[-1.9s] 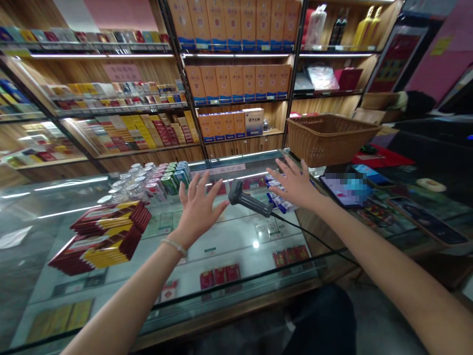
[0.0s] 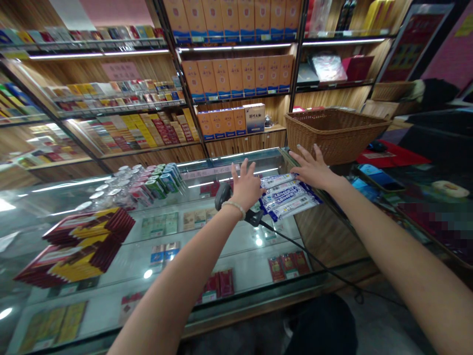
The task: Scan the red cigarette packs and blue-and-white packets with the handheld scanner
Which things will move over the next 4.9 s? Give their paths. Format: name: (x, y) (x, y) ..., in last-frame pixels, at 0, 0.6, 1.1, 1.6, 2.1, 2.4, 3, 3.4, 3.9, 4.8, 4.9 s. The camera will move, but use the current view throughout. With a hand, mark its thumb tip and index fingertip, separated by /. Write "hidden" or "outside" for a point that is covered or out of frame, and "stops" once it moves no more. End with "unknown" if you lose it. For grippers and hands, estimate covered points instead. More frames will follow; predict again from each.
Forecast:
long blue-and-white packet: (278, 180) (255, 176) (215, 189) (198, 197) (201, 204) (201, 209) (195, 203) (190, 196) (199, 194) (197, 207) (198, 207)
left hand: (264, 190)/(260, 186) (232, 184)/(233, 177) (190, 200)/(191, 191) (175, 210)/(174, 199) (192, 208)/(190, 201) (198, 209)/(197, 209) (193, 203)/(193, 203) (182, 194)/(187, 195) (193, 198)/(193, 198) (184, 211)/(183, 208) (185, 212)/(183, 210)
right hand: (297, 176)/(292, 175) (279, 175)/(276, 171) (243, 186)/(242, 181) (225, 194)/(224, 189) (221, 201)/(217, 197) (218, 204)/(212, 200) (213, 198)/(204, 186) (198, 208)/(203, 202) (203, 202)/(209, 205) (216, 205)/(218, 206) (216, 205)/(218, 206)

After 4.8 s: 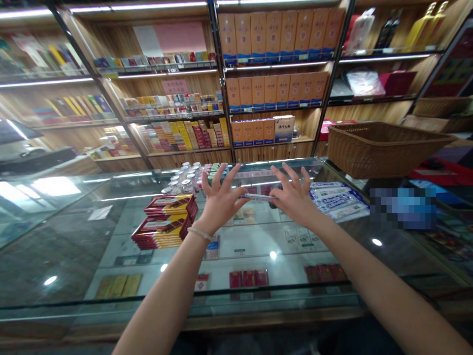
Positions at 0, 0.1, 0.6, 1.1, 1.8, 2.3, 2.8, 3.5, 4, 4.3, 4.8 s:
black handheld barcode scanner: (273, 204) (273, 204) (273, 204) (273, 204) (277, 200) (276, 191) (253, 198) (249, 203) stops
long blue-and-white packet: (256, 197) (256, 197) (253, 197) (245, 194) (240, 193) (236, 189) (214, 182) (206, 182) (210, 183) stops
left hand: (245, 199)/(244, 197) (246, 200)/(244, 198) (237, 200)/(235, 202) (224, 199)/(224, 204) (219, 198)/(219, 202) (215, 196)/(215, 201) (191, 192)/(192, 195) (186, 192)/(187, 196) stops
right hand: (272, 198)/(273, 199) (272, 197)/(273, 198) (272, 195)/(268, 187) (273, 203)/(278, 179) (280, 210)/(285, 199) (278, 202)/(282, 194) (257, 209)/(261, 200) (253, 218)/(255, 208) (250, 217)/(249, 208) stops

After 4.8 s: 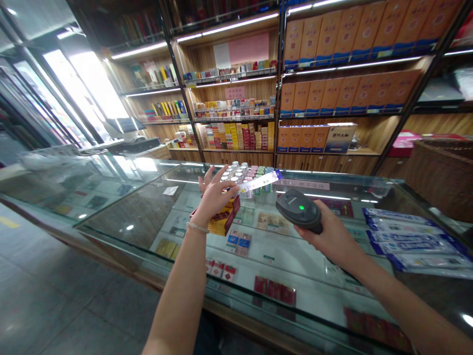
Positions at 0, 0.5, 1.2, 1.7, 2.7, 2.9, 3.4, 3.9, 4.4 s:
black handheld barcode scanner: (301, 212) (299, 212) (330, 215) (338, 229) stops
long blue-and-white packet: (259, 182) (257, 182) (257, 183) (259, 184) (272, 198) (274, 199) (274, 199) (277, 196) (278, 200)
left hand: (236, 188)/(237, 191) (236, 187)/(237, 190) (237, 187)/(237, 191) (238, 188)/(238, 191) (253, 197)/(251, 202) (255, 200)/(253, 203) (257, 202)/(255, 206) (259, 199)/(257, 203) (263, 201)/(259, 203)
right hand: (296, 227)/(297, 218) (299, 227)/(299, 215) (333, 226)/(336, 221) (321, 212)/(334, 191) (288, 200)/(289, 192) (291, 200)/(292, 192) (292, 200)/(292, 192) (289, 201)/(292, 184) (293, 201)/(293, 200)

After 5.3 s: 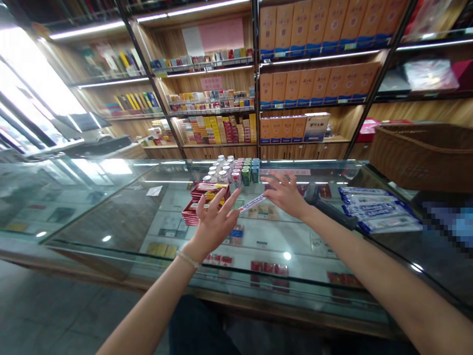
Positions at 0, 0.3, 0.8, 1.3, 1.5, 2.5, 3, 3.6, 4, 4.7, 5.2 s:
long blue-and-white packet: (251, 204) (246, 208) (241, 210) (236, 211) (236, 211) (235, 204) stops
left hand: (237, 212)/(235, 215) (234, 218)/(233, 221) (230, 224)/(231, 224) (234, 227)/(233, 222) (235, 227)/(234, 222) (235, 225)/(233, 206) (256, 209)/(252, 185) (282, 196)/(276, 177) (281, 201)/(277, 183) (287, 199)/(283, 182) (332, 195)/(328, 180)
right hand: (267, 196)/(266, 197) (257, 199)/(258, 201) (255, 198)/(250, 201) (249, 197)/(243, 196) (247, 196)/(241, 196) (249, 195)/(240, 186) (272, 197)/(264, 183) (300, 197)/(292, 183) (301, 202)/(294, 187) (319, 196)/(311, 184) (371, 188)/(363, 177)

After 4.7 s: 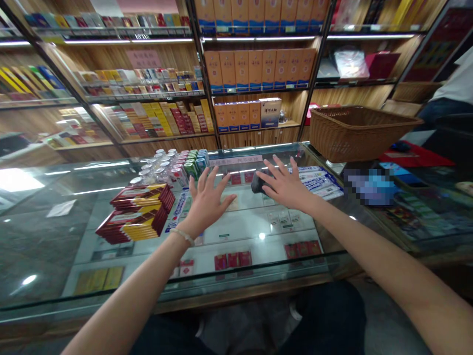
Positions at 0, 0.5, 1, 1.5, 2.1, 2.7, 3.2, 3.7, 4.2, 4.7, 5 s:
long blue-and-white packet: hidden (307, 181) (307, 181) (307, 181) (313, 177) (311, 173) (284, 166) (243, 170) (229, 175) (228, 182) (228, 182)
left hand: (233, 194)/(229, 176) (274, 182)/(271, 168) (300, 189)/(294, 184) (301, 193)/(296, 188) (301, 189)/(295, 184) (293, 178)/(291, 176) (264, 171)/(265, 167) (225, 178)/(225, 172) (207, 184)/(208, 176) (209, 191)/(210, 185) (208, 191)/(209, 186)
right hand: (263, 186)/(257, 174) (307, 170)/(301, 160) (325, 182)/(322, 174) (323, 182)/(319, 177) (329, 171)/(327, 170) (325, 169)/(325, 168) (302, 168)/(302, 163) (267, 170)/(265, 166) (250, 176)/(249, 171) (247, 183)/(248, 177) (248, 181)/(247, 177)

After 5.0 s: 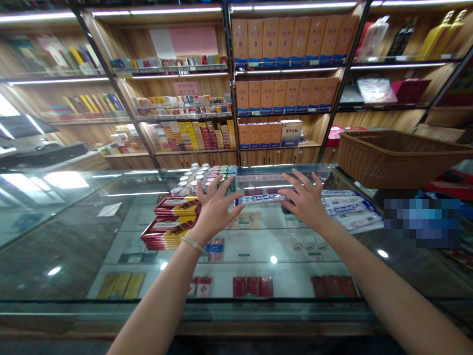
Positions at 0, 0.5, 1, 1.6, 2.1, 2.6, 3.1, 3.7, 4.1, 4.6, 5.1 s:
black handheld barcode scanner: (286, 210) (286, 210) (286, 210) (286, 210) (286, 210) (286, 210) (286, 210) (286, 210) (286, 210) (294, 202) (295, 201)
long blue-and-white packet: (262, 198) (260, 199) (259, 199) (263, 201) (263, 202) (263, 203) (261, 202) (260, 196) (258, 196) (257, 195) (254, 192)
left hand: (242, 204)/(242, 200) (241, 202)/(242, 201) (239, 196)/(238, 201) (239, 197)/(239, 204) (244, 204)/(241, 205) (245, 210)/(244, 203) (244, 207)/(243, 201) (239, 202)/(239, 198) (238, 201)/(237, 196) (237, 202)/(236, 196) (235, 199)/(233, 194)
right hand: (281, 199)/(280, 195) (282, 198)/(280, 198) (279, 197)/(278, 198) (276, 203)/(277, 197) (278, 201)/(279, 198) (279, 203)/(279, 200) (282, 202)/(280, 197) (283, 206)/(286, 175) (286, 215)/(299, 188) (294, 216)/(301, 205) (292, 212)/(299, 203)

